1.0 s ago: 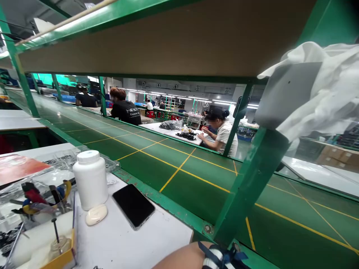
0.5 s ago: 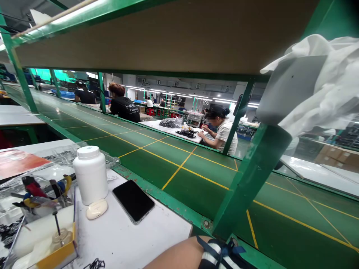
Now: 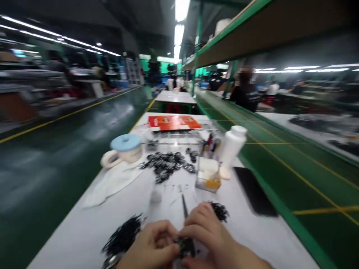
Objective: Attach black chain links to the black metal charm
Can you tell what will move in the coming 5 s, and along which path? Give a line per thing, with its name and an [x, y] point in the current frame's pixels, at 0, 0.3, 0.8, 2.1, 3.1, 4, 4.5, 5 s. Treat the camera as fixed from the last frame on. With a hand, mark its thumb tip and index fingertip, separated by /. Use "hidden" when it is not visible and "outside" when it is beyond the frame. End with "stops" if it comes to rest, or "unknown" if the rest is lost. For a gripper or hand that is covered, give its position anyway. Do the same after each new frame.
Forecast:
black metal charm: [184, 246] [182, 250] [182, 248] [184, 246] [187, 262] outside [182, 266] [183, 260]
small black chain link: hidden [144, 223] [144, 223] [144, 223] [144, 223] [144, 224] [182, 233] [180, 247]
right hand: [180, 264]/[179, 237] [183, 259]/[179, 241] [186, 255]/[181, 236] [186, 255]/[183, 236] [196, 252]/[187, 235] [148, 221]/[149, 222] [193, 229]/[190, 231] [195, 246]/[188, 249]

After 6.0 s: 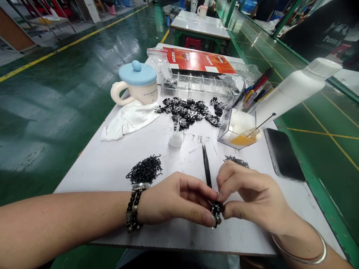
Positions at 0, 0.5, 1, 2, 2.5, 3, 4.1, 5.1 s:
black metal charm: [217, 212] [218, 217] [219, 221] [217, 224] [217, 224] [217, 227] [216, 219] [215, 218]
left hand: [214, 229]/[220, 202] [214, 242]/[221, 211] [217, 244]/[227, 217] [218, 240]/[224, 218] [218, 240]/[222, 220] [216, 236]/[220, 221] [216, 226]/[221, 219] [216, 229]/[218, 215]
right hand: [220, 211]/[222, 203] [222, 220]/[222, 212] [223, 230]/[215, 212] [223, 229]/[218, 215] [221, 232]/[212, 220] [221, 228]/[218, 220] [217, 217]/[212, 203] [218, 214]/[217, 210]

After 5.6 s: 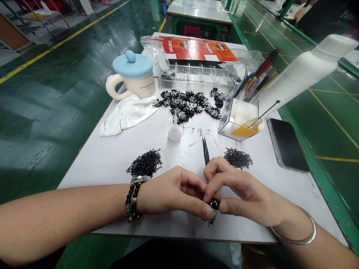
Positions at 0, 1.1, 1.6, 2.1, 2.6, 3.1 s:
black metal charm: [214, 208] [214, 202] [214, 205] [213, 201] [215, 205] [216, 210]
left hand: [214, 219]/[221, 205] [214, 211]/[218, 198] [215, 215]/[218, 203] [214, 218]/[217, 199] [209, 229]/[223, 203] [215, 231]/[217, 212]
right hand: [216, 211]/[206, 203] [217, 197]/[217, 193] [215, 202]/[216, 197] [216, 197]/[217, 194] [218, 208]/[225, 201] [220, 218]/[213, 199]

